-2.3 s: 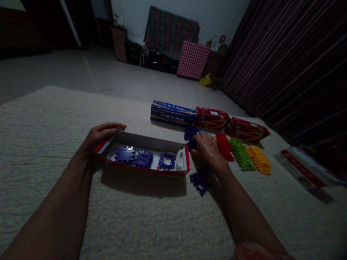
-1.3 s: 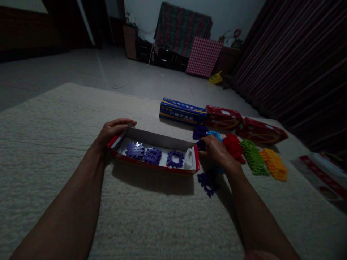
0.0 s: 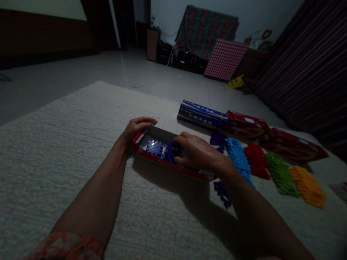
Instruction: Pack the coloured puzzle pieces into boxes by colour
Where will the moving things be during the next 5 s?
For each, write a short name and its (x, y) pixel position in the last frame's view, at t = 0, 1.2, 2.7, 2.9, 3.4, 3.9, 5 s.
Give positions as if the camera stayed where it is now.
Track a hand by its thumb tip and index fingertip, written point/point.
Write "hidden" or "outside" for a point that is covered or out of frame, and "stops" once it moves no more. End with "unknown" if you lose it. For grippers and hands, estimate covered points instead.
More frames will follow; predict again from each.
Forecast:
solid purple square puzzle piece: hidden (223, 150) (219, 150) (220, 151) (220, 157) (219, 158) (193, 160)

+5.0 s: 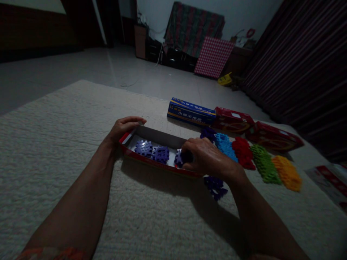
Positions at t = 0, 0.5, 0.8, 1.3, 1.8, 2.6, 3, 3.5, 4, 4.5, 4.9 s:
purple window puzzle piece: hidden hidden hidden (208, 138) (207, 138) (206, 149) (208, 148) (211, 147) (152, 142) (145, 141) (143, 146)
right hand: (186, 164)/(184, 155) (230, 127)/(228, 129) (229, 130)/(225, 130) (212, 138)/(211, 134) (211, 140)/(211, 137) (206, 156)/(206, 152) (206, 155)/(205, 153) (212, 151)/(212, 145) (154, 148)/(154, 140) (142, 148)/(144, 141) (191, 121)/(196, 124)

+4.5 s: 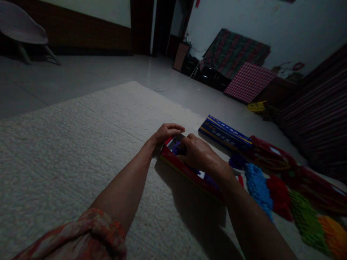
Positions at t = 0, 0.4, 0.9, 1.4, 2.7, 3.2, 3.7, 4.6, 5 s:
solid purple square puzzle piece: hidden (233, 160) (233, 160) (233, 161) (230, 161) (230, 160) (231, 161) (240, 158) (199, 163)
right hand: (178, 155)/(181, 149) (239, 146)/(242, 150) (258, 162)/(252, 159) (245, 166)/(240, 157) (236, 165)/(236, 159) (236, 167)/(236, 160) (237, 167)/(238, 161) (240, 160)/(245, 156) (201, 171)/(204, 163)

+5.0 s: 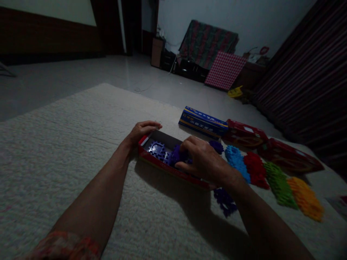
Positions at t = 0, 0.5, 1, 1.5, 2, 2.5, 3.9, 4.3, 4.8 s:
purple lattice puzzle piece: hidden hidden (216, 146) (215, 146) (214, 146) (211, 148) (195, 168) stops
purple window puzzle piece: hidden hidden hidden hidden hidden hidden (215, 147) (214, 147) (219, 141)
right hand: (178, 163)/(181, 154) (175, 165)/(179, 156) (224, 135)/(223, 137) (221, 151)/(216, 144) (219, 149)/(217, 145) (210, 157)/(209, 149) (222, 144)/(218, 138) (217, 150)/(213, 145) (220, 146)/(219, 140)

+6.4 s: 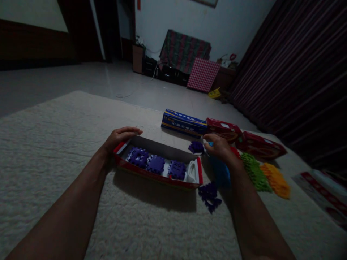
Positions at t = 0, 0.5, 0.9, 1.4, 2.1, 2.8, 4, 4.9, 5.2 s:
purple lattice puzzle piece: (196, 147) (195, 146) (199, 135) (158, 159) (158, 164) stops
purple lattice puzzle piece: hidden hidden hidden hidden (194, 148) (194, 146) (179, 164) (177, 169) (177, 169)
right hand: (205, 142)/(201, 138) (199, 150)/(194, 145) (200, 142)/(197, 137) (162, 169)/(161, 159) (193, 138)/(190, 137) (199, 150)/(192, 144) (181, 173)/(180, 162) (203, 148)/(196, 142) (194, 151)/(188, 148)

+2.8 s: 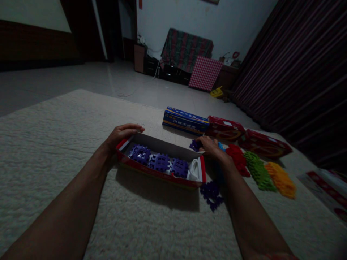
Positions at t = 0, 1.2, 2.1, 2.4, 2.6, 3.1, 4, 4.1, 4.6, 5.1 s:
purple lattice puzzle piece: (196, 144) (181, 162) (179, 167) (179, 167) (179, 167) (179, 167) hidden hidden hidden hidden
purple window puzzle piece: hidden hidden (197, 147) (195, 146) (194, 146) (201, 132) (180, 167) stops
solid purple square puzzle piece: hidden hidden hidden hidden hidden (201, 146) (201, 146) (201, 146) (200, 146) (202, 133)
right hand: (201, 149)/(195, 142) (183, 171)/(182, 160) (206, 147)/(198, 140) (196, 150)/(190, 146) (195, 150)/(191, 147) (202, 140)/(200, 131) (202, 149)/(198, 141) (207, 143)/(202, 135) (202, 152)/(198, 146) (201, 142)/(198, 132)

